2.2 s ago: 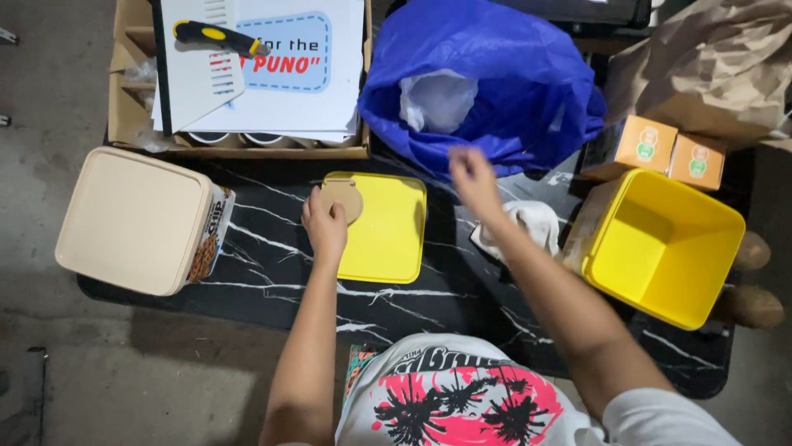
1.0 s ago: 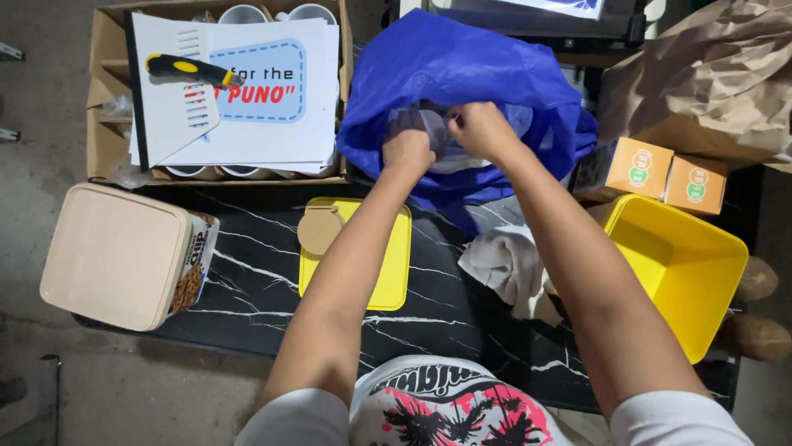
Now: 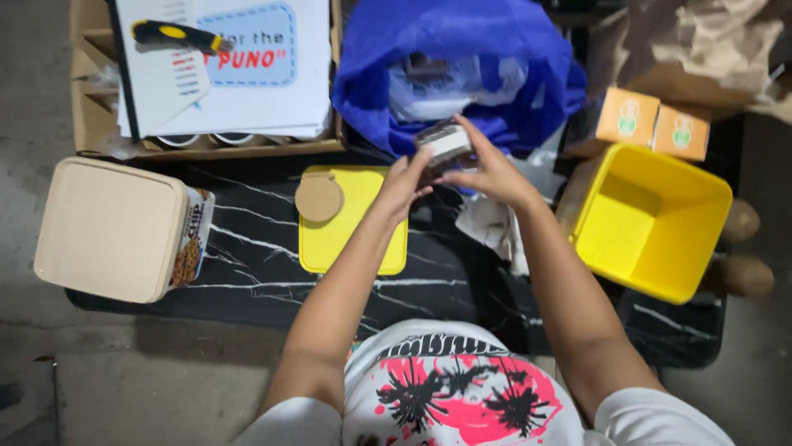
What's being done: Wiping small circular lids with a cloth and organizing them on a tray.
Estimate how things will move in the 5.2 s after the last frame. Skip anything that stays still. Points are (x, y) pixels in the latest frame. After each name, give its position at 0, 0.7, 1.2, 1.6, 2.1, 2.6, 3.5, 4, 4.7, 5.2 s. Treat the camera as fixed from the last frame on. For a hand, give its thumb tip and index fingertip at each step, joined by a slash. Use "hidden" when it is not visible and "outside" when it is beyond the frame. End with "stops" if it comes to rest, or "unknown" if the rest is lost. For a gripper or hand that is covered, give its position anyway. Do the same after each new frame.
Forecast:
white cloth: (490, 225) (490, 225) (490, 225) (490, 225) (490, 225) (492, 244) (478, 230) (493, 201) (534, 226) (534, 226)
taped stack of round brown lids: (447, 149) (444, 193) (444, 204) (420, 201) (428, 216) (430, 208) (441, 197) (468, 209) (438, 196) (450, 195)
left hand: (421, 150)/(433, 158) (441, 214)/(422, 171) (433, 229)/(419, 174) (438, 219)/(400, 190) (435, 236)/(407, 211) (424, 214)/(399, 190) (461, 219)/(438, 183) (455, 212)/(466, 194) (451, 206)/(427, 182) (234, 33)/(225, 9)
right hand: (449, 181)/(455, 126) (474, 196)/(453, 184) (460, 217)/(464, 181) (448, 207)/(455, 177) (442, 208)/(445, 189) (486, 227)/(496, 205) (490, 172)/(473, 166) (523, 161)/(512, 158) (451, 191)/(452, 177) (459, 174)/(457, 171)

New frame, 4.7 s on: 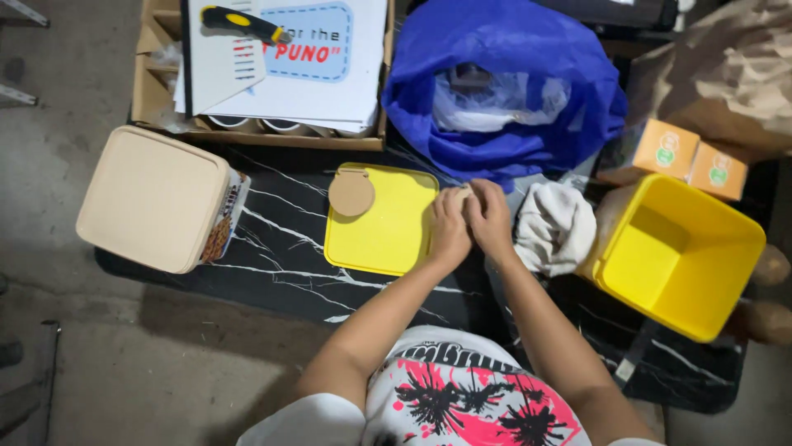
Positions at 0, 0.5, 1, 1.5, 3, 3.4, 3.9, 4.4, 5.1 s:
yellow and black utility knife: (245, 24) (245, 24) (367, 83) (485, 205) (589, 260) (610, 277) (665, 279) (667, 286) (657, 292)
taped stack of round brown lids: (463, 201) (474, 202) (471, 198) hidden (497, 235) (504, 257) (532, 257) (546, 265) (539, 272)
left hand: (474, 213)/(454, 186) (290, 30)/(286, 7) (356, 67)/(339, 43) (476, 183)/(489, 174) (466, 235)/(499, 211) (463, 254)/(509, 221) (535, 310)/(523, 216) (548, 292)/(529, 228) (539, 298)/(522, 249)
right hand: (476, 197)/(478, 183) (486, 182)/(483, 180) (485, 173)/(485, 171) (484, 240)/(477, 201) (585, 276)/(579, 251) (604, 278)/(614, 247) (666, 266)/(670, 244) (655, 302)/(657, 259) (649, 314)/(659, 264)

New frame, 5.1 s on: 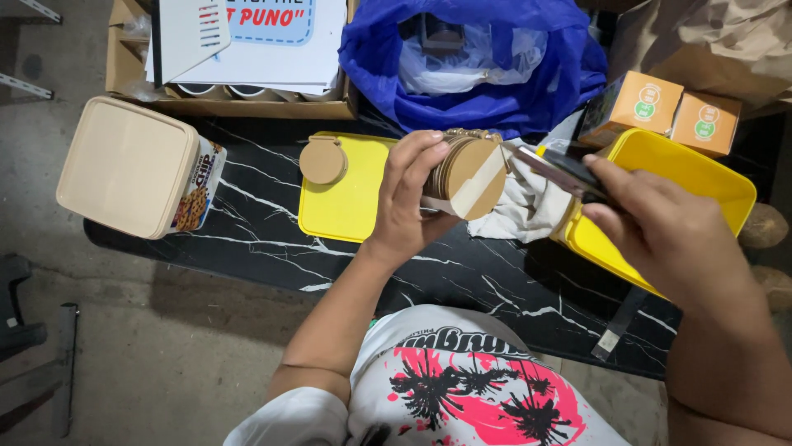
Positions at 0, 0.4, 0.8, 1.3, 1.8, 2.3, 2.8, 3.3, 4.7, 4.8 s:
yellow and black utility knife: (569, 172) (559, 172) (509, 162) (502, 155) (490, 150) (496, 144) (484, 180) (472, 173) (511, 205) (515, 170)
taped stack of round brown lids: (467, 175) (458, 154) (460, 175) (466, 184) (475, 185) (480, 182) (442, 177) (442, 177) (452, 180) (459, 182)
left hand: (477, 209)/(445, 148) (473, 190)/(437, 133) (472, 194)/(439, 152) (467, 206)/(446, 157) (471, 206)/(450, 163) (476, 211)/(461, 160) (452, 195)/(430, 158) (450, 196)/(428, 158) (453, 191)/(428, 162) (456, 192)/(439, 168)
right hand: (585, 216)/(592, 161) (578, 212)/(582, 164) (510, 170)/(507, 156) (484, 183)/(487, 164) (483, 200)/(482, 164) (492, 199)/(486, 160) (488, 196)/(486, 162) (478, 194)/(468, 163) (496, 188)/(488, 176) (496, 182)/(499, 166)

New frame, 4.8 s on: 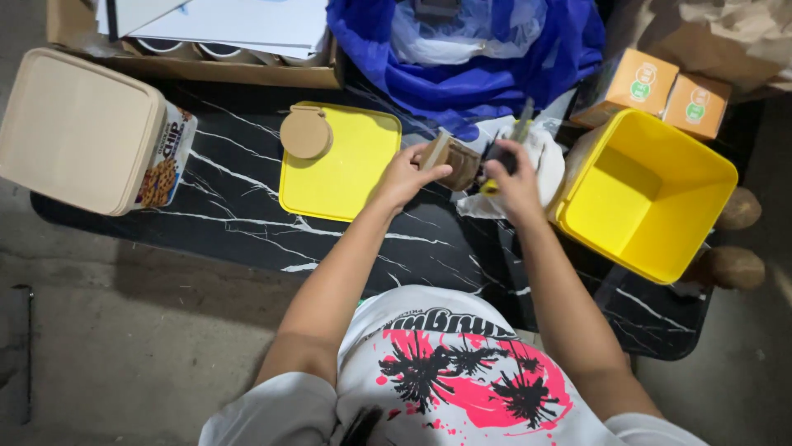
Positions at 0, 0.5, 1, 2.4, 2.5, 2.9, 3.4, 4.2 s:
yellow and black utility knife: (509, 151) (494, 130) (510, 128) (468, 171) (468, 172) (475, 178) (492, 127) (477, 151)
taped stack of round brown lids: (450, 161) (470, 169) (451, 158) (438, 152) (438, 151) (441, 151) (450, 130) (451, 138)
small stack of round brown lids: hidden hidden hidden hidden hidden hidden (430, 145) (408, 153)
left hand: (448, 172)/(429, 145) (464, 188)/(455, 146) (454, 182)/(446, 135) (444, 175)/(424, 130) (444, 176)/(423, 130) (446, 176)/(424, 129) (444, 157)/(425, 116) (386, 137)/(402, 131)
right hand: (489, 163)/(492, 145) (485, 184)/(482, 149) (480, 173)/(488, 140) (472, 197)/(473, 158) (473, 198)/(474, 158) (479, 204)/(477, 165) (481, 143)/(479, 123) (478, 161)/(487, 156)

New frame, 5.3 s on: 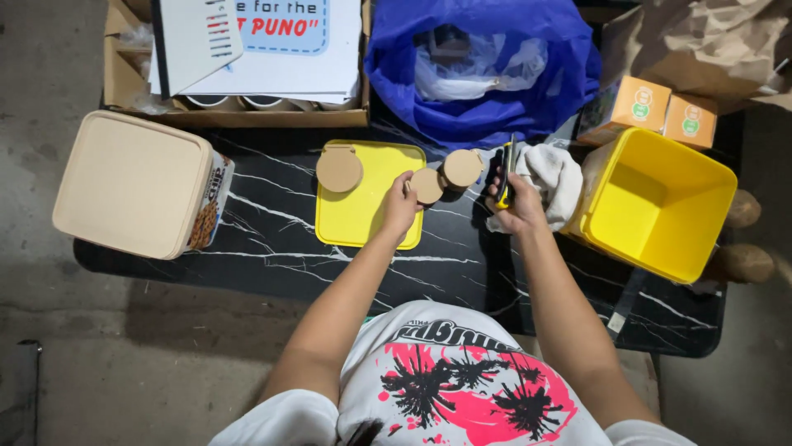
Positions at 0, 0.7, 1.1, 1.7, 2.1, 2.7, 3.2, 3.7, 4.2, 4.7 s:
yellow and black utility knife: (507, 176) (394, 153) (363, 156) stops
taped stack of round brown lids: (462, 168) (462, 168) (463, 165) (466, 159) (475, 149) (467, 158) (472, 159) (490, 171) stops
small stack of round brown lids: (426, 186) (425, 207) (426, 192) (428, 193) (431, 181) (429, 190) (424, 203) (414, 193) (412, 191) (374, 188)
left hand: (414, 189)/(411, 172) (425, 196)/(426, 189) (415, 198)/(420, 174) (434, 170)/(426, 173) (427, 171)/(416, 164) (435, 176)/(422, 168) (418, 187)/(421, 181) (409, 181)/(421, 164) (415, 193)/(423, 177) (375, 171)/(380, 153)
right hand: (511, 171)/(500, 174) (398, 146)/(407, 133) (442, 178)/(434, 164) (453, 180)/(452, 165) (463, 174)/(456, 157) (455, 181)/(445, 170) (456, 184)/(450, 175) (431, 195)/(428, 172) (439, 186)/(437, 182) (449, 175)/(450, 172)

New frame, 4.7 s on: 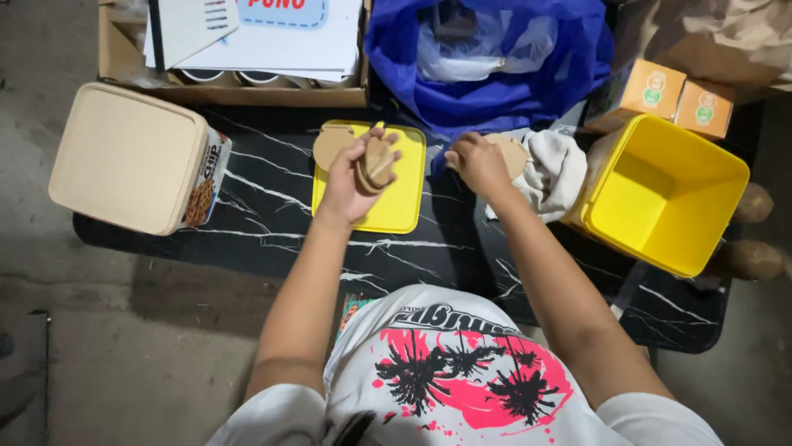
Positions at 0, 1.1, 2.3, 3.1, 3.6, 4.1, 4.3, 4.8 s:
white cloth: (551, 173) (551, 173) (544, 149) (509, 138) (506, 134) (479, 158) (496, 154) (484, 179)
taped stack of round brown lids: (506, 155) (525, 154) (466, 129) stops
small stack of round brown lids: (374, 166) hidden (447, 179) (447, 179) (447, 179) (447, 179) (447, 179) hidden
single round brown lid: hidden hidden hidden (491, 176) (503, 163) (489, 158) (483, 155) (468, 150)
left hand: (376, 148)/(382, 129) (498, 171)/(516, 111) (444, 182)/(439, 171) (493, 165)/(491, 168) (498, 169)/(492, 171) (485, 162)/(485, 158) (498, 171)/(498, 187) (464, 140)/(469, 144)
right hand: (455, 154)/(457, 151) (536, 155)/(521, 146) (497, 198)/(510, 183) (508, 150)/(509, 135) (525, 152)/(521, 143) (513, 151)/(505, 134) (521, 143)/(512, 156) (489, 163)/(475, 167)

